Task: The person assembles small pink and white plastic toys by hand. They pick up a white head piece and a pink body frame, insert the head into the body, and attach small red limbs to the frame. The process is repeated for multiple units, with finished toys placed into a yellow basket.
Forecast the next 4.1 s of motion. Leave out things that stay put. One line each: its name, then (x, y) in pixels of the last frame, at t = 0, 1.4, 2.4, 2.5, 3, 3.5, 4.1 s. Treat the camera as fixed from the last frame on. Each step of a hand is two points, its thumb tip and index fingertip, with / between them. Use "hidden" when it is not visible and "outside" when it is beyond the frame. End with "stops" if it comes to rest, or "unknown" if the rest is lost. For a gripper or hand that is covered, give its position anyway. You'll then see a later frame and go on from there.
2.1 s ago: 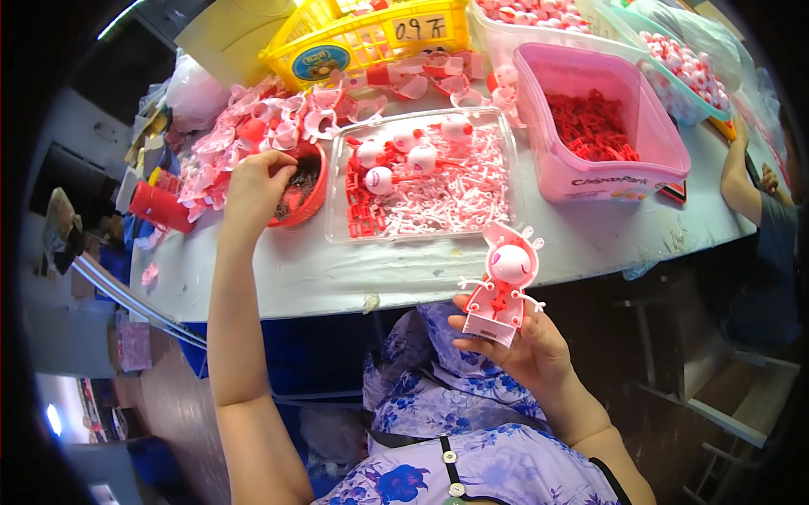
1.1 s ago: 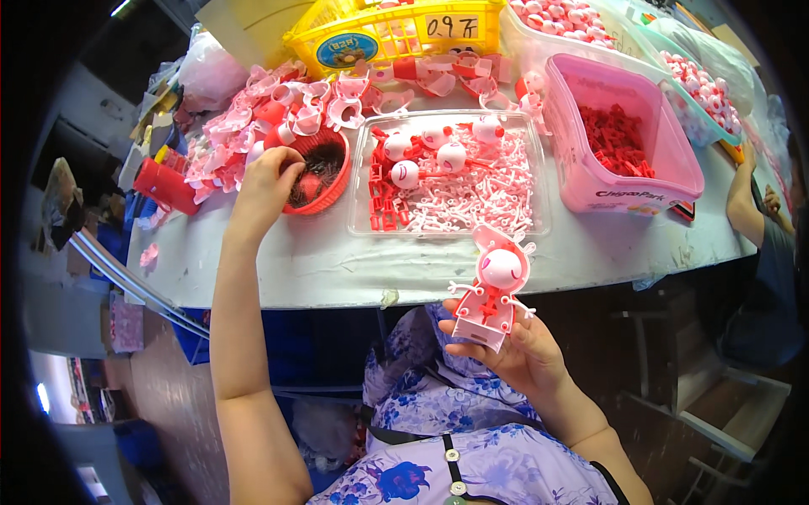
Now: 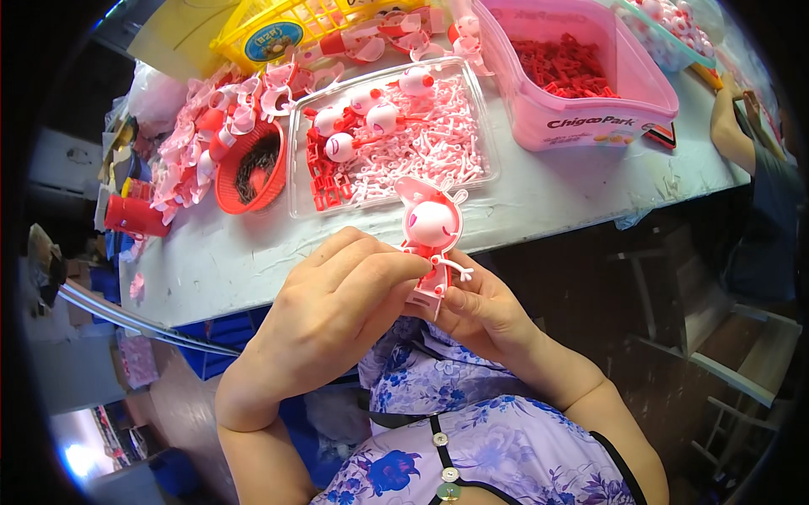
pig toy front half with inner face ball and arms: (431, 249) (455, 257) (450, 252) (445, 251) (446, 256) (436, 260) (442, 263)
pink and red pig toy back shell: (215, 151) (215, 151) (215, 151) (215, 151) (217, 151) (205, 150) (317, 175)
left hand: (408, 286)/(417, 268) (314, 158)/(305, 141) (148, 203)/(147, 200) (169, 196)/(167, 191) (221, 167)/(210, 147) (221, 159)/(203, 143) (295, 182)/(338, 145)
right hand: (449, 286)/(410, 239) (494, 288)/(426, 255) (486, 279)/(425, 253) (479, 277)/(423, 253) (476, 285)/(424, 259) (471, 288)/(417, 259) (474, 293)/(419, 261)

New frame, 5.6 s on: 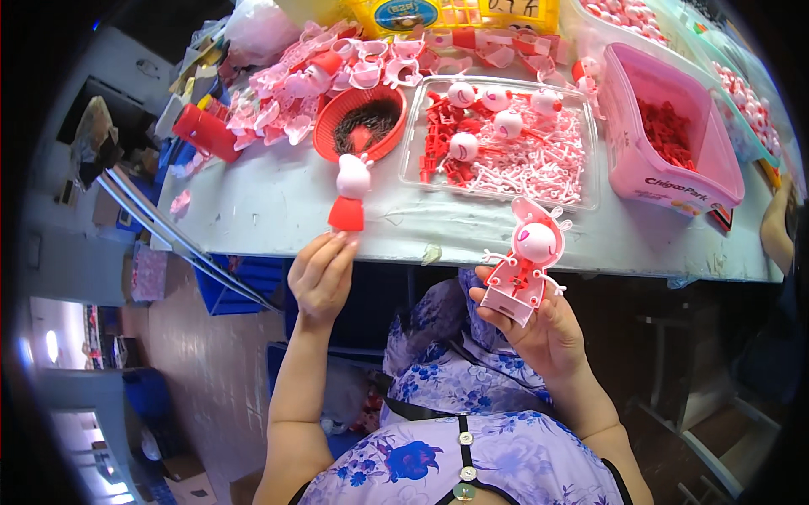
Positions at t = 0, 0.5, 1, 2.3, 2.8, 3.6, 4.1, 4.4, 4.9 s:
pig toy front half with inner face ball and arms: (525, 265) (494, 266) (477, 259) (444, 220) (443, 218) (451, 220) (466, 220) (481, 223) (493, 248)
pink and red pig toy back shell: (350, 196) (355, 197) (338, 207) (374, 192) (384, 196) (418, 203) (440, 206) (460, 214) (474, 241)
left hand: (348, 245)/(352, 242) (370, 226)/(335, 202) (364, 241)/(322, 211) (357, 270)/(351, 204) (376, 278)/(353, 201) (397, 272)/(369, 199) (410, 275)/(383, 205) (430, 274)/(400, 206) (457, 281)/(448, 228)
right hand: (548, 300)/(501, 257) (516, 301)/(472, 261) (495, 292)/(460, 248) (415, 285)/(447, 207) (416, 281)/(448, 207) (430, 278)/(444, 207) (440, 287)/(452, 212) (452, 287)/(463, 214) (449, 300)/(462, 239)

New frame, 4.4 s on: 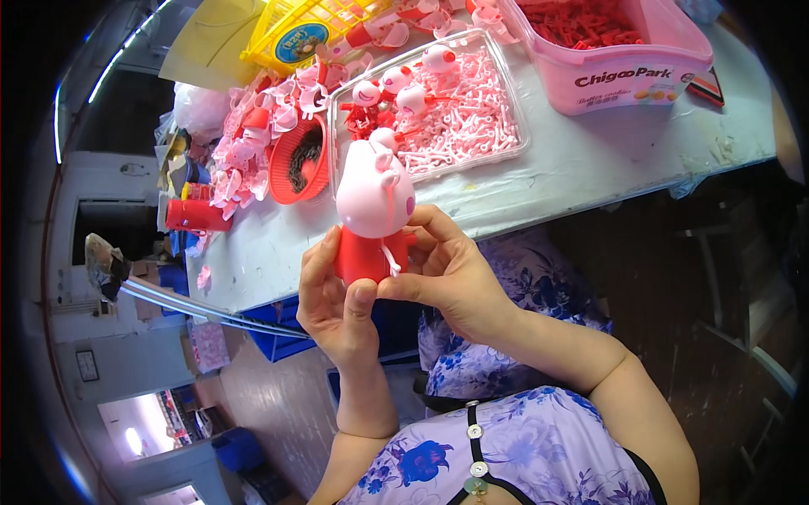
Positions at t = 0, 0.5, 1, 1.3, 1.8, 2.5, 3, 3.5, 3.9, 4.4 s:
pig toy front half with inner face ball and arms: (397, 217) (427, 234) (491, 366) (498, 374) (498, 386) (497, 329) (511, 312) stops
pink and red pig toy back shell: (365, 220) (396, 237) (486, 354) (493, 364) (493, 374) hidden hidden hidden hidden hidden
left hand: (358, 286)/(324, 232) (413, 276)/(360, 237) (482, 390)/(478, 346) (489, 398)/(488, 357) (491, 404)/(484, 368) (484, 355)/(480, 326) (502, 333)/(501, 308) (498, 332)/(502, 310) (500, 335)/(500, 307) (507, 337)/(501, 309)
right hand: (381, 291)/(382, 215) (392, 302)/(398, 235) (502, 372)/(493, 336) (506, 376)/(500, 348) (504, 397)/(496, 364) (518, 304)/(503, 285) (527, 276)/(504, 273) (521, 288)/(507, 285) (519, 282)/(503, 274) (521, 280)/(504, 273)

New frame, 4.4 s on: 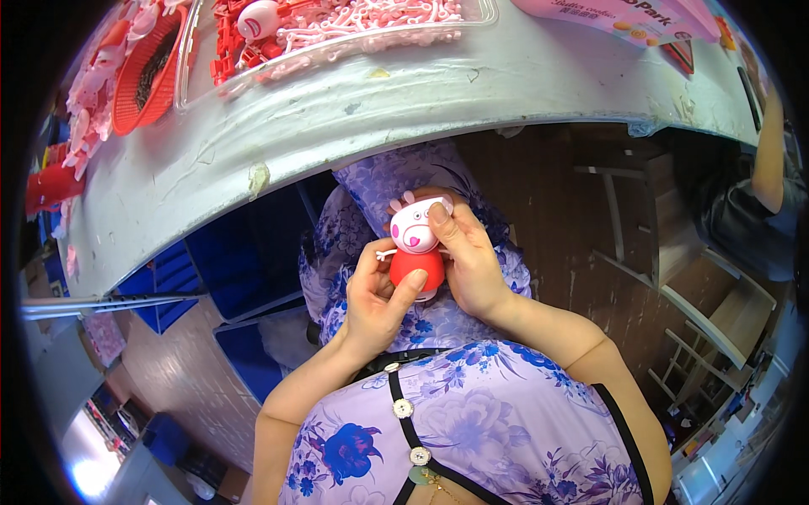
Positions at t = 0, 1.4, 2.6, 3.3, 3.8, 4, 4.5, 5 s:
pig toy front half with inner face ball and arms: (418, 246) (417, 244) (400, 193) (388, 189) (387, 186) (387, 187) (395, 174) (374, 167)
pink and red pig toy back shell: hidden hidden (360, 192) (359, 185) (354, 179) (352, 180) (366, 153) (227, 38)
left hand: (420, 277)/(407, 241) (423, 285)/(408, 236) (361, 268)/(342, 197) (348, 254)/(384, 196) (343, 253)/(384, 187) (340, 251)/(379, 180) (338, 237)/(388, 166) (180, 88)/(194, 26)
right hand: (438, 205)/(411, 196) (448, 198)/(411, 193) (357, 290)/(371, 160) (362, 236)/(362, 171) (363, 229)/(349, 177) (372, 223)/(356, 177) (376, 206)/(363, 157) (372, 215)/(352, 175)

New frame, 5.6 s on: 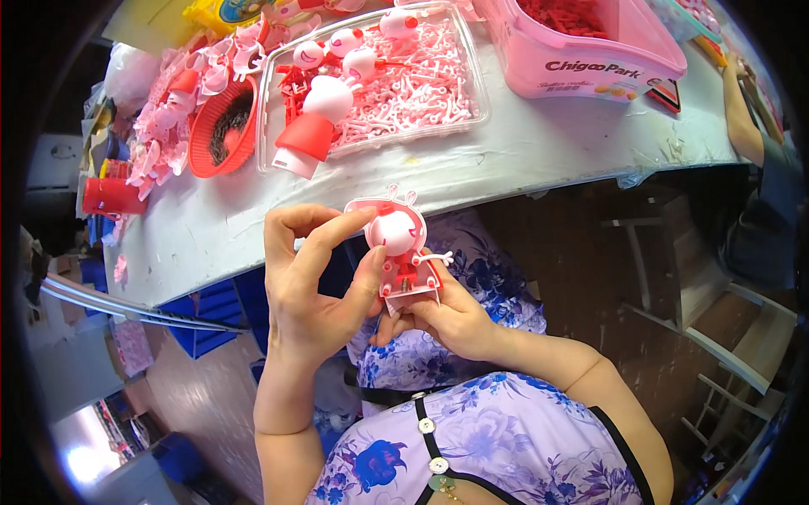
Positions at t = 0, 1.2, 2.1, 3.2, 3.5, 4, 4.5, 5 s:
pig toy front half with inner face ball and arms: (403, 252) (399, 270) (396, 279) (395, 281) (395, 292) (398, 283) (393, 283) (389, 258)
left hand: (372, 253)/(362, 211) (384, 259)/(374, 216) (385, 274)/(376, 235) (378, 263)/(378, 238) (389, 266)/(390, 241) (384, 257)/(385, 231) (380, 268)/(374, 234) (363, 250)/(360, 215)
right hand: (406, 291)/(384, 258) (442, 290)/(374, 286) (429, 311)/(372, 276) (428, 311)/(372, 283) (417, 323)/(372, 290) (427, 307)/(367, 277) (422, 305)/(371, 274) (424, 272)/(374, 261)

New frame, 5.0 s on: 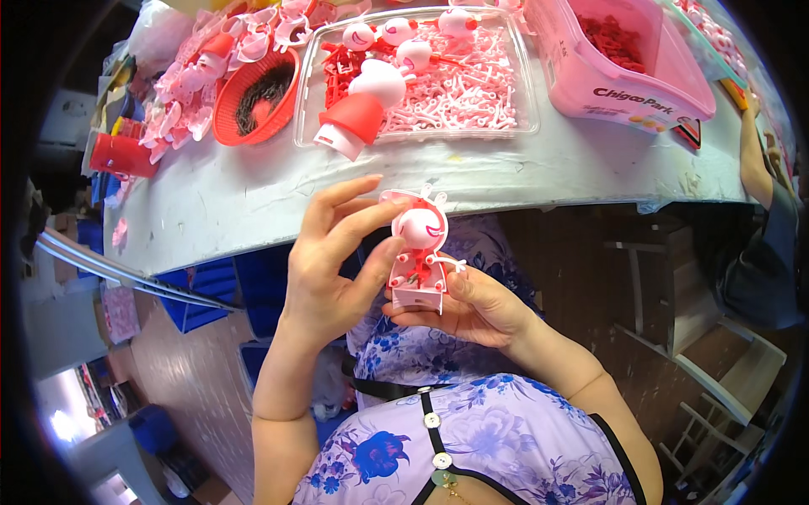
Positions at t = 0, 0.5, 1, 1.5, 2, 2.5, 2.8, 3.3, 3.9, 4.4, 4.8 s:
pig toy front half with inner face ball and arms: (418, 252) (434, 244) (457, 211) (388, 130) (332, 106) (318, 109) (321, 107) (320, 108) (319, 109) (318, 111) (336, 118)
pink and red pig toy back shell: (360, 107) (360, 107) (371, 105) (307, 123) (236, 110) (242, 106) (243, 105) (245, 103) (249, 104) (259, 110) (289, 117)
left hand: (396, 241)/(400, 205) (402, 259)/(395, 222) (373, 138)/(352, 93) (317, 206)/(242, 131) (212, 211)/(218, 134) (223, 199)/(221, 131) unknown
right hand: (455, 270)/(399, 253) (472, 267)/(408, 253) (486, 243)/(433, 207) (404, 178)/(374, 125) (306, 190)/(327, 112) (292, 193)/(324, 106) (290, 192)/(321, 107) (293, 194)/(324, 107) (290, 192)/(323, 108) (293, 195)/(319, 113) (306, 203)/(319, 116)

